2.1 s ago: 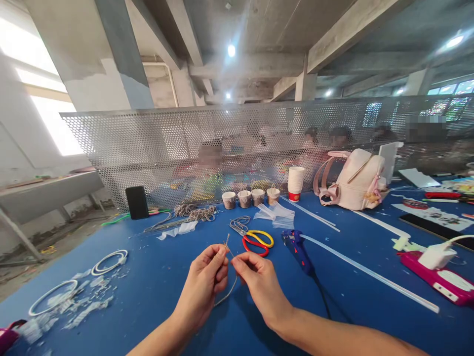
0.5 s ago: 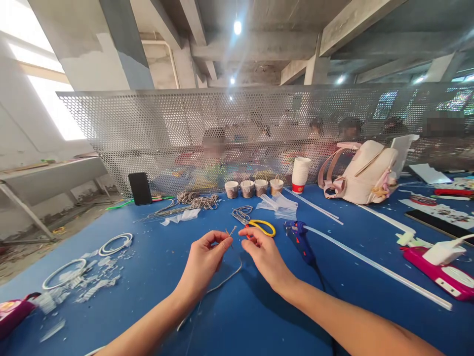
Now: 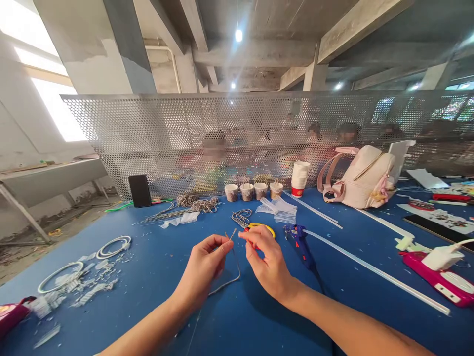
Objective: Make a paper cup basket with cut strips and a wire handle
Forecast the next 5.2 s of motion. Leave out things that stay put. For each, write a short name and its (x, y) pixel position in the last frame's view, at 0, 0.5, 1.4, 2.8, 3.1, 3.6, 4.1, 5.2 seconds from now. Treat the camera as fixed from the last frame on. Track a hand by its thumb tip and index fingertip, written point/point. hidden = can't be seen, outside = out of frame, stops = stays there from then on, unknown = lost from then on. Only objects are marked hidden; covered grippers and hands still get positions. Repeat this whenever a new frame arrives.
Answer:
paper cup basket with handle: (247, 192) (247, 192) (247, 192) (247, 192) (247, 192) (247, 192) (247, 189) (206, 249)
thin metal wire: (231, 237) (229, 236) (230, 242) (249, 252) (247, 257) (248, 252) (247, 250) (251, 275)
gray cord piece: (227, 283) (226, 282) (220, 279) (229, 260) (228, 260) (231, 259) (233, 258) (223, 262)
left hand: (236, 239)/(230, 248) (233, 241)/(226, 248) (229, 248)/(228, 235) (236, 195)/(229, 182) (232, 195)/(226, 181) (232, 192)/(230, 181) (248, 188)/(245, 184) (203, 258)/(204, 236)
right hand: (249, 244)/(236, 238) (248, 240)/(253, 257) (233, 239)/(232, 240) (245, 238)/(248, 251) (242, 243)/(245, 256) (243, 241)/(246, 253) (243, 239)/(245, 251) (241, 250)/(250, 254)

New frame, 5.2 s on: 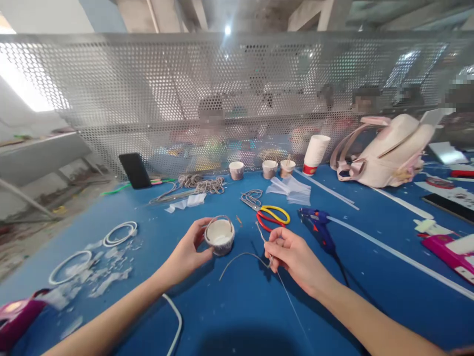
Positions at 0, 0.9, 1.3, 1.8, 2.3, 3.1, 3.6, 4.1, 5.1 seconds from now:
thin metal wire: (276, 267) (238, 280) (215, 270) (208, 232) (207, 219) (218, 217) stops
gray cord piece: (243, 254) (223, 267) (234, 258) (229, 261) (230, 260) (224, 258) (225, 258) (226, 258) (230, 259)
left hand: (218, 247)/(215, 223) (245, 333)/(259, 326) (207, 287)/(212, 289) (196, 242)/(202, 245) (201, 199)/(210, 197) (217, 199)/(227, 200) (217, 199)/(224, 202) (215, 202)/(220, 203) (204, 218)/(221, 214)
right hand: (263, 242)/(270, 243) (227, 239)/(236, 241) (243, 226)/(238, 227) (220, 227)/(221, 230) (220, 220)/(217, 224) (224, 222)/(222, 228) (225, 222)/(223, 227) (225, 221)/(222, 226) (222, 220)/(219, 226)

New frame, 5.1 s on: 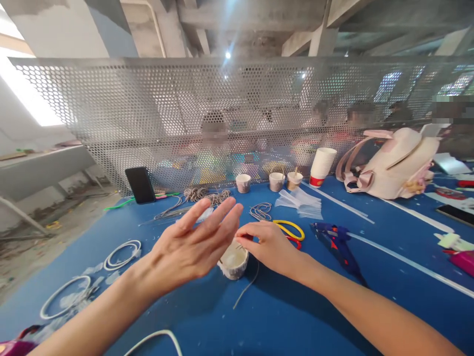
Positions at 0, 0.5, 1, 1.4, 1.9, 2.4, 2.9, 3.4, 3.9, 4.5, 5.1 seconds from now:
thin metal wire: (237, 232) (231, 233) (231, 231) (229, 229) (227, 234) (228, 237) (227, 236) (225, 243) (226, 246) stops
left hand: (223, 236)/(242, 232) (221, 228)/(226, 227) (219, 236)/(220, 237) (215, 241)/(224, 229) (223, 245)/(220, 251) (229, 255)/(225, 254) (228, 250)/(225, 252) (223, 259)/(222, 260) (221, 269)/(223, 263) (223, 270)/(221, 272) (227, 275)/(225, 275)
right hand: (238, 237)/(235, 244) (238, 235)/(234, 242) (239, 234)/(231, 227) (240, 233)/(233, 231) (240, 232)/(234, 233) (239, 232)/(234, 234) (241, 236)/(237, 239) (243, 244)/(239, 248) (244, 247)/(241, 251) (246, 247)/(242, 252) (249, 244)/(245, 247)

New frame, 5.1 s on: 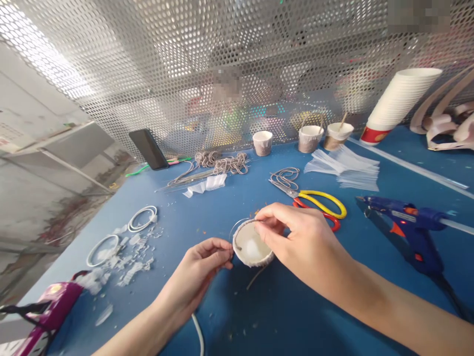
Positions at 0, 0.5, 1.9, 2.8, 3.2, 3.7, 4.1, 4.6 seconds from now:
thin metal wire: (235, 225) (236, 225) (234, 221) (226, 217) (224, 241) (233, 274) (234, 290) (238, 339)
gray cord piece: (256, 276) (256, 280) (260, 277) (258, 295) (237, 354) (246, 320) (253, 314) (257, 307)
left hand: (235, 254)/(234, 252) (236, 255)/(233, 255) (237, 256)/(234, 254) (212, 249)/(210, 253) (198, 268)/(200, 272) (180, 280)/(180, 290) (189, 300)/(187, 310) (199, 334)/(192, 345)
right hand: (263, 225)/(257, 229) (260, 221)/(257, 224) (260, 222)/(254, 223) (259, 219)/(261, 223) (270, 231)/(258, 227) (296, 270)/(289, 283) (281, 280)/(288, 293) (288, 350)/outside

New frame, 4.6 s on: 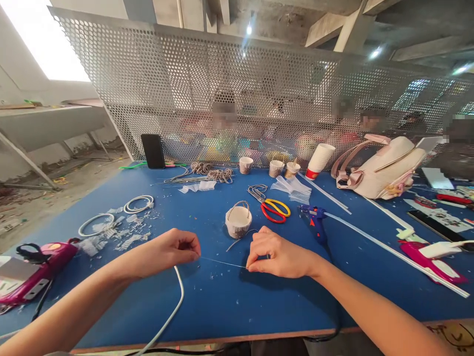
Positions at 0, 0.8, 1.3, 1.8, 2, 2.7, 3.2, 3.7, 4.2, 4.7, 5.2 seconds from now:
red and yellow scissors: (273, 208) (269, 208) (272, 213) (275, 211) (245, 233) (229, 227) (226, 209) (218, 208) (213, 207) stops
thin metal wire: (222, 262) (218, 237) (212, 245) (222, 232) (217, 228) (198, 210) (174, 192) (173, 194) (174, 193) (172, 194) (169, 198)
gray cord piece: (236, 242) (251, 229) (182, 265) stops
left hand: (201, 256)/(194, 265) (204, 241)/(199, 249) (188, 243)/(190, 248) (208, 232)/(215, 236) (219, 234)/(223, 237) (205, 213)/(203, 215) (177, 193)/(176, 199) (178, 195)/(177, 201) (178, 195)/(177, 198) (176, 196)/(173, 198) (174, 201)/(171, 203)
right hand: (249, 269)/(252, 275) (276, 213)/(272, 212) (279, 219)/(279, 214) (259, 214)/(263, 200) (233, 246)/(239, 219) (213, 235)/(221, 211) (212, 220)/(212, 202) (200, 220)/(204, 204) (187, 217)/(199, 207) (188, 216)/(199, 210) (184, 223)/(198, 217)

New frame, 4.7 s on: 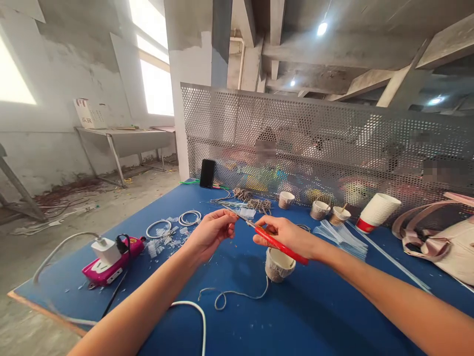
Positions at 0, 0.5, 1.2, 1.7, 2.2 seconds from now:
red and yellow scissors: (270, 238) (266, 240) (254, 239) (288, 227) (325, 272)
left hand: (240, 219)/(236, 221) (236, 223)/(233, 224) (235, 221)/(229, 226) (221, 208)/(218, 212) (231, 206)/(228, 209)
right hand: (250, 243)/(254, 237) (246, 248)/(252, 244) (242, 242)/(244, 239) (281, 227)/(283, 212) (323, 269)/(322, 264)

